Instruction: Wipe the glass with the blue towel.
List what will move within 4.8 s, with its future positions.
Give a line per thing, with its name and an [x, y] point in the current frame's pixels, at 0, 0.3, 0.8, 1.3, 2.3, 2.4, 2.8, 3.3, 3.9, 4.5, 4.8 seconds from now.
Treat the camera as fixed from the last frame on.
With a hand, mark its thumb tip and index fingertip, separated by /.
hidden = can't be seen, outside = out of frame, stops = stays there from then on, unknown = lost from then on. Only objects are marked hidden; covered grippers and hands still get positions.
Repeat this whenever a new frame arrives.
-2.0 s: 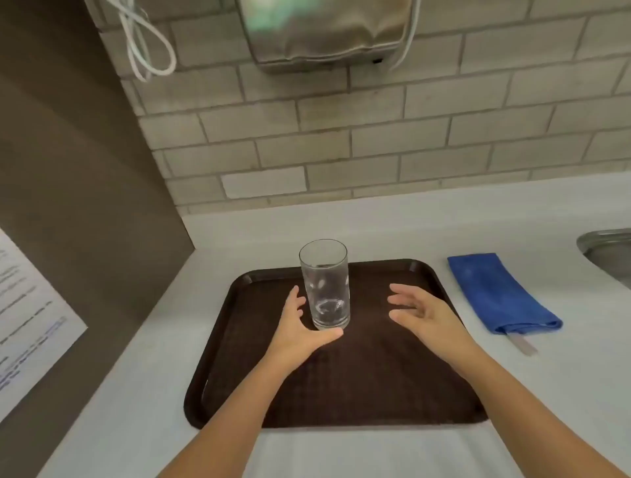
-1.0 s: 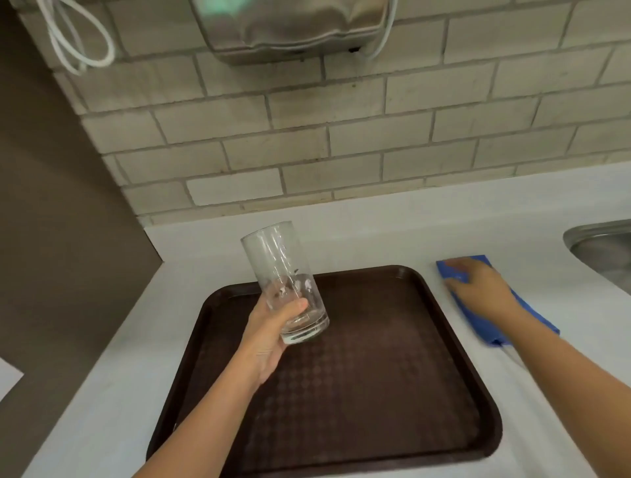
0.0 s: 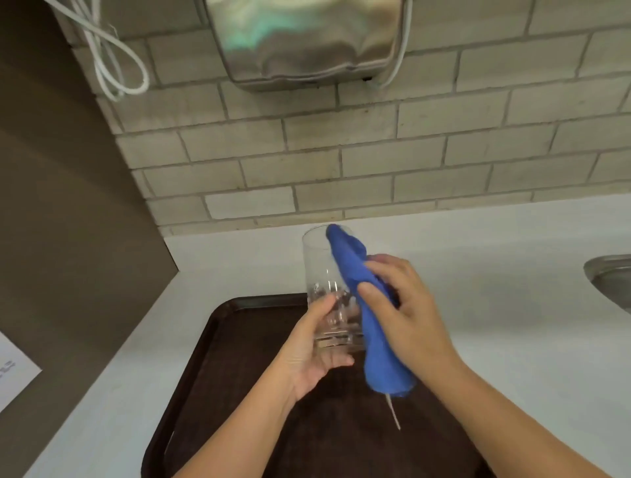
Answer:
clear drinking glass: [330, 288] [317, 296] [327, 277] [343, 277] [292, 228] [298, 231] [320, 241] [308, 292] [294, 299] [317, 303] [317, 307]
blue towel: [373, 313] [325, 285] [347, 245] [360, 316] [330, 232] [335, 236] [356, 250] [330, 338] [311, 340] [300, 263] [293, 278]
left hand: [342, 299]/[362, 300] [328, 297]/[352, 302] [336, 301]/[364, 293] [351, 266]/[325, 250] [299, 260]/[320, 248] [308, 264]/[327, 252] [321, 261]/[305, 244] [339, 323]/[352, 309] [322, 319]/[346, 314] [342, 328]/[334, 301] [343, 324]/[333, 302]
right hand: [356, 284]/[348, 267] [309, 265]/[294, 243] [339, 219]/[330, 193] [378, 269]/[349, 278] [328, 191]/[318, 180] [338, 198]/[324, 191] [358, 204]/[345, 200] [332, 289]/[336, 235] [305, 304]/[315, 246] [307, 252]/[295, 248] [305, 269]/[292, 268]

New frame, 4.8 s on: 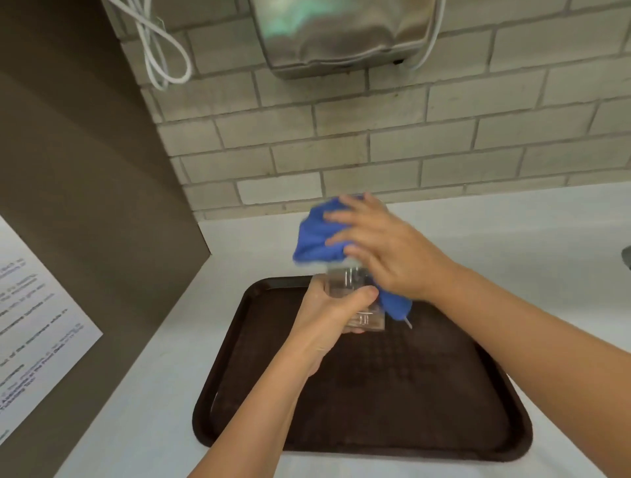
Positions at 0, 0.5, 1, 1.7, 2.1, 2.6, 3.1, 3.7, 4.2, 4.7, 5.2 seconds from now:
clear drinking glass: [353, 278] [349, 250] [339, 237] [311, 239] [302, 236] [312, 228] [300, 222] [295, 238] [298, 232] [313, 217] [297, 217]
blue towel: [337, 244] [370, 211] [368, 269] [336, 237] [331, 263] [342, 263] [331, 264] [330, 280] [331, 280] [339, 271] [336, 227]
left hand: [378, 293]/[367, 275] [363, 276]/[371, 272] [348, 266]/[358, 250] [336, 245]/[335, 235] [304, 247]/[329, 247] [305, 237]/[324, 233] [310, 238]/[314, 234] [308, 255]/[335, 254] [309, 249]/[327, 252] [315, 225]/[313, 229] [303, 233]/[332, 231]
right hand: [343, 242]/[329, 242] [369, 201]/[358, 171] [372, 236]/[347, 233] [329, 214]/[333, 174] [324, 244]/[338, 199] [336, 233]/[328, 221] [323, 246]/[340, 205] [326, 259]/[335, 218] [330, 256]/[327, 227] [335, 255]/[346, 218] [335, 187]/[311, 189]

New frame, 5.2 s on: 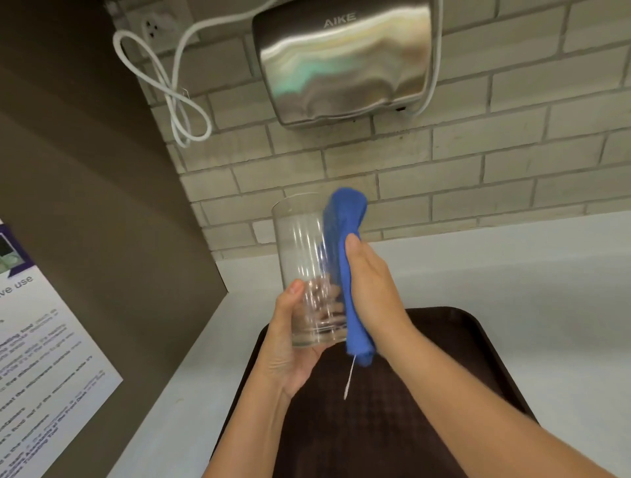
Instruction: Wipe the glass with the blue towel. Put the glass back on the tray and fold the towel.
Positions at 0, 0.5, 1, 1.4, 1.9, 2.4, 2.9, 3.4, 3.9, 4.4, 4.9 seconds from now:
clear drinking glass: [309, 268] [302, 277] [315, 269] [340, 264] [344, 261] [333, 287] [342, 287] [334, 321] [354, 338] [353, 327] [353, 327]
blue towel: [348, 274] [319, 245] [349, 269] [377, 265] [385, 307] [369, 287] [372, 258] [438, 299] [469, 287] [433, 302] [467, 298]
left hand: [314, 287]/[344, 279] [311, 288]/[339, 283] [324, 287]/[345, 281] [354, 281]/[365, 282] [362, 285]/[358, 270] [357, 306]/[352, 289] [343, 305]/[378, 300] [358, 338]/[330, 317] [380, 367]/[346, 335] [479, 236]/[449, 222] [474, 216]/[488, 235]
right hand: [345, 236]/[322, 236] [315, 227]/[321, 192] [343, 236]/[325, 229] [375, 233]/[363, 213] [383, 264]/[353, 272] [362, 260]/[353, 233] [370, 237]/[364, 209] [429, 261]/[433, 287] [470, 246]/[461, 263] [424, 275]/[404, 249] [496, 251]/[501, 250]

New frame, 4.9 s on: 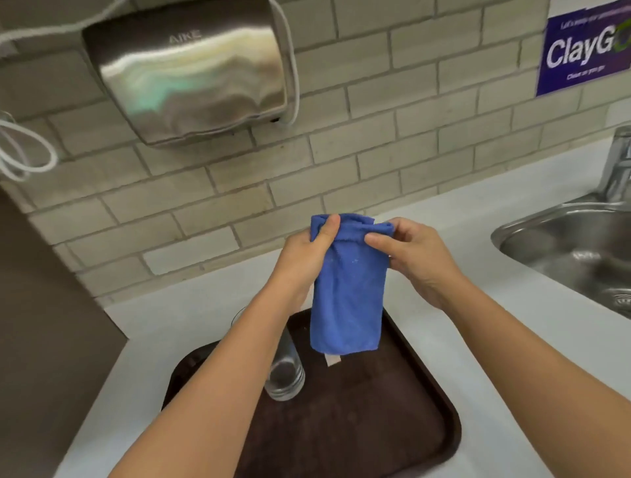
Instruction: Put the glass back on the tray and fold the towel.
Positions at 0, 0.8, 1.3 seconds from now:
blue towel: [349, 284] [398, 282] [470, 298]
left hand: [340, 211]/[355, 225] [382, 231]/[365, 221] [449, 263]/[449, 258]
right hand: [363, 237]/[364, 236] [414, 230]/[426, 223] [480, 254]/[474, 238]

